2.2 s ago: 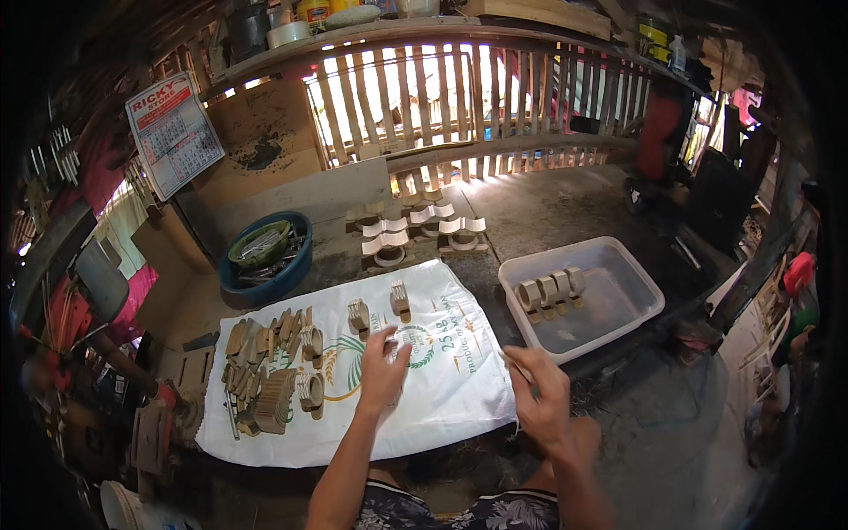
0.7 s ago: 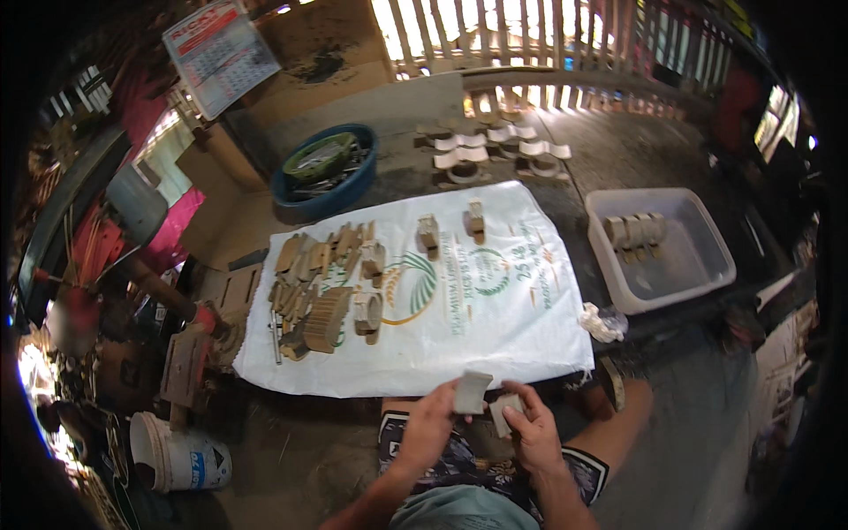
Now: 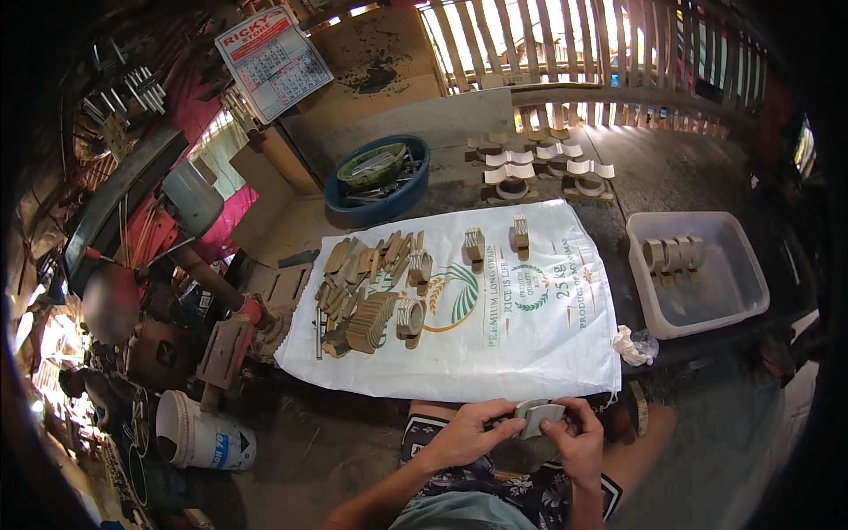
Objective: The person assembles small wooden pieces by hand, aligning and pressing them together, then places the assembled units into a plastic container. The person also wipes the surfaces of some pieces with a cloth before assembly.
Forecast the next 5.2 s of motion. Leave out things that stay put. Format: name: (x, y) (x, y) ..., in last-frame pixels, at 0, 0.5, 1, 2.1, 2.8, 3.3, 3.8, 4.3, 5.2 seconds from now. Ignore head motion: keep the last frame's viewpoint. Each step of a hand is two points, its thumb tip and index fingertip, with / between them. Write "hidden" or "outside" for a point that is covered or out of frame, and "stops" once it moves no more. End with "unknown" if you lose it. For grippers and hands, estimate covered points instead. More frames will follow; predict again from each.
curved wooden piece: (530, 412) (546, 420) (553, 437) (557, 410) (519, 377) (533, 357) stops
curved wooden piece: (543, 421) (552, 427) (562, 443) (571, 412) (579, 387) (579, 360) stops
wooden ring on a flat base: (474, 246) (474, 246) (473, 245) (558, 359) (557, 359) (557, 359) (557, 359) hidden hidden
left hand: (518, 422)/(520, 413) (527, 433)/(532, 416) (483, 256)/(462, 254) (533, 373)/(536, 344) (518, 383)/(519, 378) (536, 351)/(540, 347) (540, 352)/(543, 356) (542, 354)/(544, 356) (547, 353)/(546, 357)
right hand: (542, 425)/(553, 402) (545, 431)/(548, 413) (557, 445)/(562, 433) (566, 415)/(575, 399) (573, 392)/(581, 379) (578, 357)/(583, 349) (574, 359)/(581, 351) (571, 360)/(579, 353) (568, 358)/(571, 355)

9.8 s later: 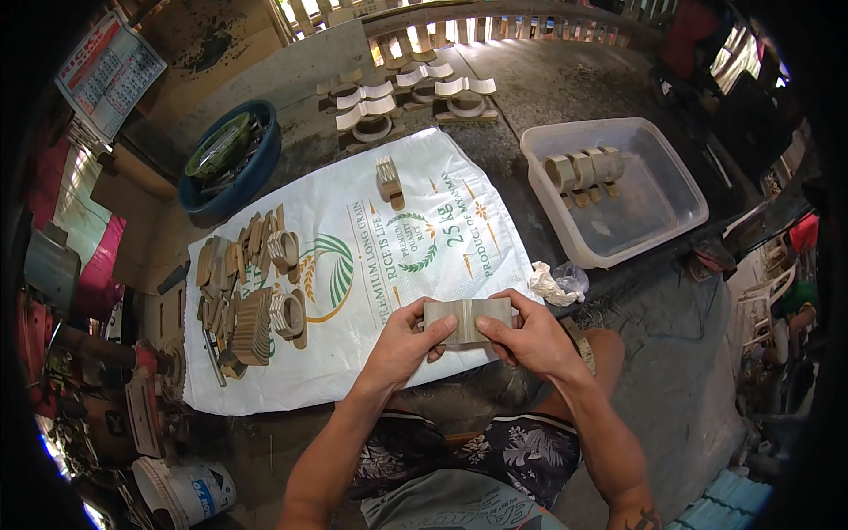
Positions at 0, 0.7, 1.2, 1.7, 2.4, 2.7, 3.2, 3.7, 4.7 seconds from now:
curved wooden piece: (445, 322) (445, 323) (446, 322) (428, 315) (402, 281) (379, 249) (392, 256) (418, 265) (440, 318)
curved wooden piece: (490, 319) (489, 320) (489, 319) (469, 312) (447, 265) (411, 220) (415, 241) (474, 252) (482, 313)
wooden ring on a flat base: hidden hidden hidden hidden (438, 300) (412, 276) (416, 296) (452, 292) (465, 340)
left hand: (454, 318)/(451, 319) (453, 317)/(454, 318) (454, 317)/(454, 316) (393, 299)/(407, 296) (415, 319)/(411, 296) (376, 291)/(413, 277) (385, 309)/(423, 302) (430, 304)/(434, 291) (438, 343)/(444, 315)
right hand: (478, 319)/(481, 316) (478, 320)/(482, 318) (478, 319)/(479, 316) (477, 311)/(478, 303) (516, 387)/(508, 381) (490, 400)/(502, 380) (487, 405)/(498, 386) (488, 405)/(499, 387) (531, 358)/(529, 342)

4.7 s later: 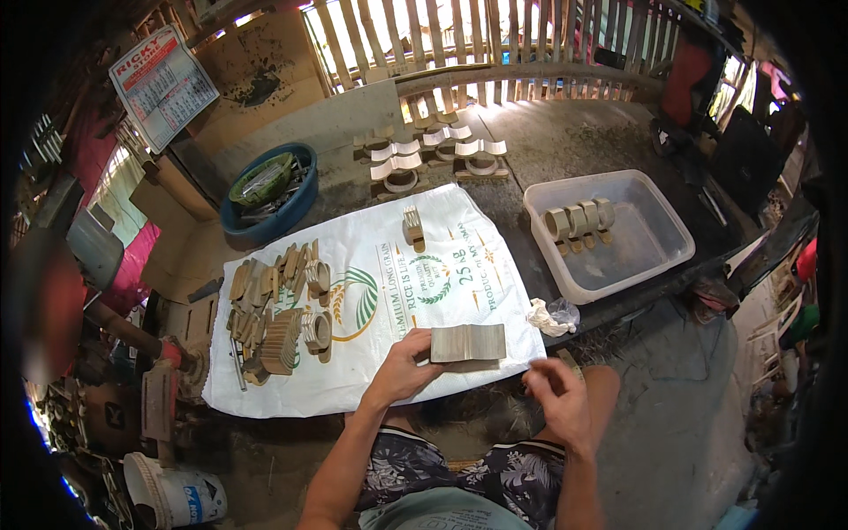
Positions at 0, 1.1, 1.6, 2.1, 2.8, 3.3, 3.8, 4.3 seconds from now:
curved wooden piece: (449, 344) (450, 348) (449, 350) (449, 351) (449, 346) (448, 342) (468, 147) (539, 129)
curved wooden piece: (486, 342) (489, 346) (488, 347) (488, 347) (487, 342) (485, 340) (503, 137) (561, 130)
wooden ring on a flat base: (470, 364) (469, 368) hidden hidden (466, 365) (468, 361) (494, 162) (551, 144)
left hand: (446, 366)/(453, 342) (457, 345)/(459, 347) (457, 347)/(455, 347) (457, 346)/(457, 347) (429, 332)/(441, 332) (449, 365)/(448, 343) (481, 169)/(476, 167) (543, 145)/(539, 144)
right hand: (527, 379)/(527, 367) (477, 348)/(485, 341) (476, 347)/(483, 343) (476, 346)/(483, 344) (484, 343)/(488, 334) (538, 377)/(531, 373) (482, 423)/(492, 412) (613, 283)/(628, 267)

